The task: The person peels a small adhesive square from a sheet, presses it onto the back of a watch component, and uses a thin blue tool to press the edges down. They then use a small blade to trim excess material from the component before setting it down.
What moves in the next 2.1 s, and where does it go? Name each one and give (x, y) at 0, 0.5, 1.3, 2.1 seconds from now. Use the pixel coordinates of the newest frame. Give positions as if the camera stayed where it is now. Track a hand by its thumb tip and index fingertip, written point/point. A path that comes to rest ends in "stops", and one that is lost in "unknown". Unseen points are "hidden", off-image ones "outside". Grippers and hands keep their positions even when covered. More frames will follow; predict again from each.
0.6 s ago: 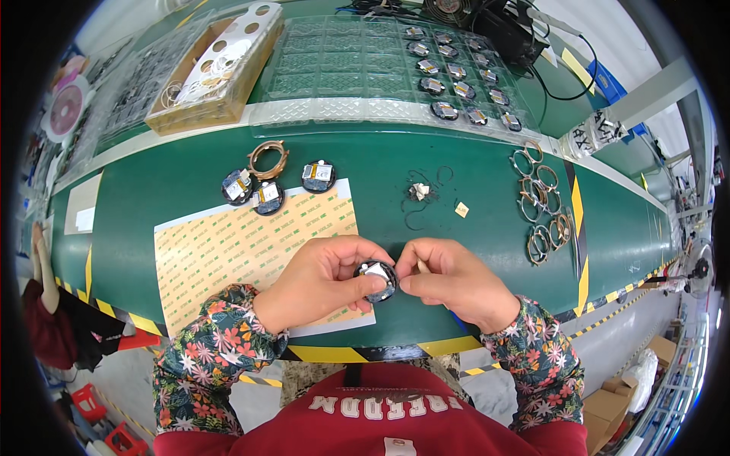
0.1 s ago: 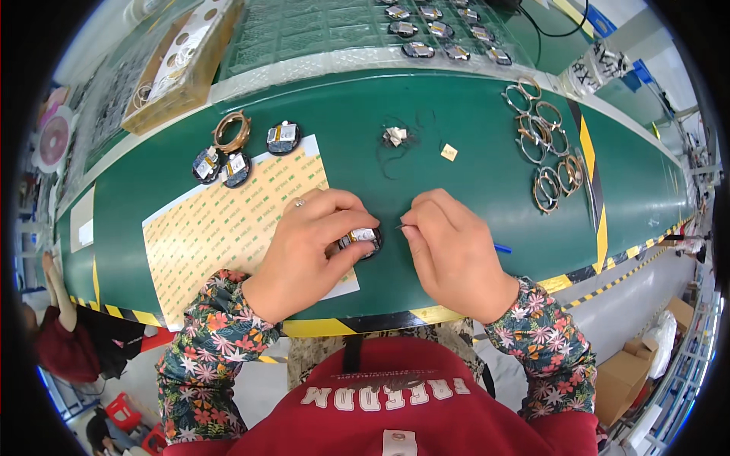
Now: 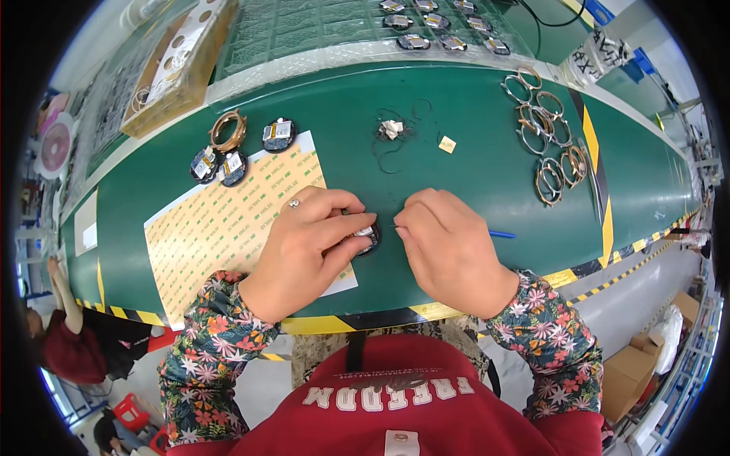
left hand: (359, 247)/(372, 219) (359, 268)/(368, 226) stops
right hand: (412, 230)/(411, 222) (402, 236)/(403, 229) (401, 245)/(402, 241) (405, 243)/(403, 239)

